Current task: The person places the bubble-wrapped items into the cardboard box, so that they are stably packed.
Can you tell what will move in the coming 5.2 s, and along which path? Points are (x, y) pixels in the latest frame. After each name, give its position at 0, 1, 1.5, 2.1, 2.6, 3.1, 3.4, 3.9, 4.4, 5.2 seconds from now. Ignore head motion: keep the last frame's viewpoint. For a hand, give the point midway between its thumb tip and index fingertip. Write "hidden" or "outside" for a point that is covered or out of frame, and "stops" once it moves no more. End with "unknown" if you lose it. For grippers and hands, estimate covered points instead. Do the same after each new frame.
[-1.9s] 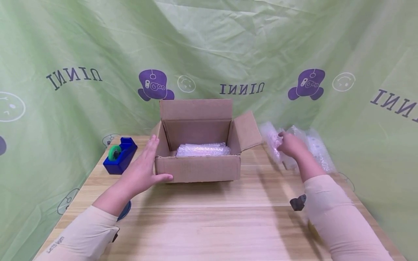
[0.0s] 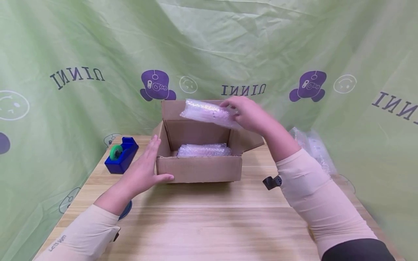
slim bubble-wrapped pink item: (210, 114) (211, 141) stops
bubble-wrapped item with red marking: (290, 149) (290, 149) (290, 149) (290, 149) (287, 149) (283, 146) (281, 136) (274, 114) (255, 102) (202, 134)
right hand: (229, 110) (246, 106) (279, 123) (285, 156) (293, 150) (294, 147) (295, 138) (293, 120) (273, 105) (224, 130)

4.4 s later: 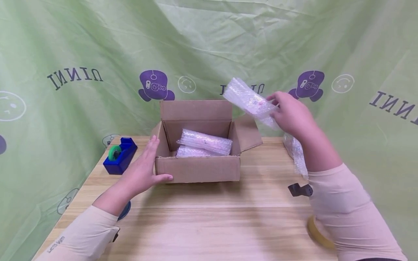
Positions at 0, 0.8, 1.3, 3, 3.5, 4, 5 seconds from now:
bubble-wrapped item with red marking: (252, 102) (200, 134) (200, 150) stops
bulky bubble-wrapped orange and blue item: (297, 154) (297, 154) (297, 154) (297, 154) (297, 150) (293, 146) (270, 106)
right hand: (270, 105) (222, 130) (220, 134) (302, 151) (306, 159) (305, 149) (285, 114)

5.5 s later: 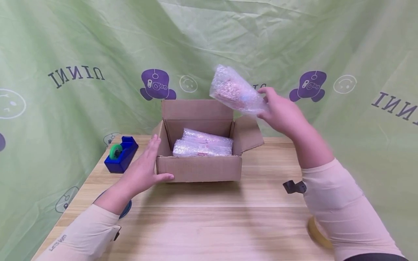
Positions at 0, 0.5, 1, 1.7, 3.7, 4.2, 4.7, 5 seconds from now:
bulky bubble-wrapped orange and blue item: (238, 93) (205, 110) (196, 133) (202, 132) stops
bubble-wrapped white item: (320, 150) (320, 150) (320, 150) (320, 150) hidden (304, 138) (285, 115) (266, 103)
right hand: (259, 102) (225, 111) (217, 129) (253, 104) unknown

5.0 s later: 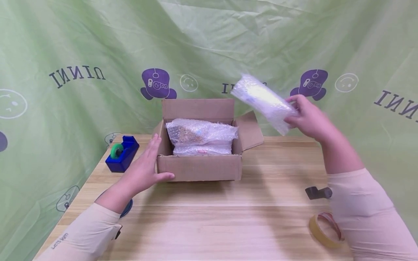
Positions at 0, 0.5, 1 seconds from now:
bubble-wrapped white item: (265, 103) (217, 113) (201, 141)
right hand: (287, 111) (243, 114) (224, 138)

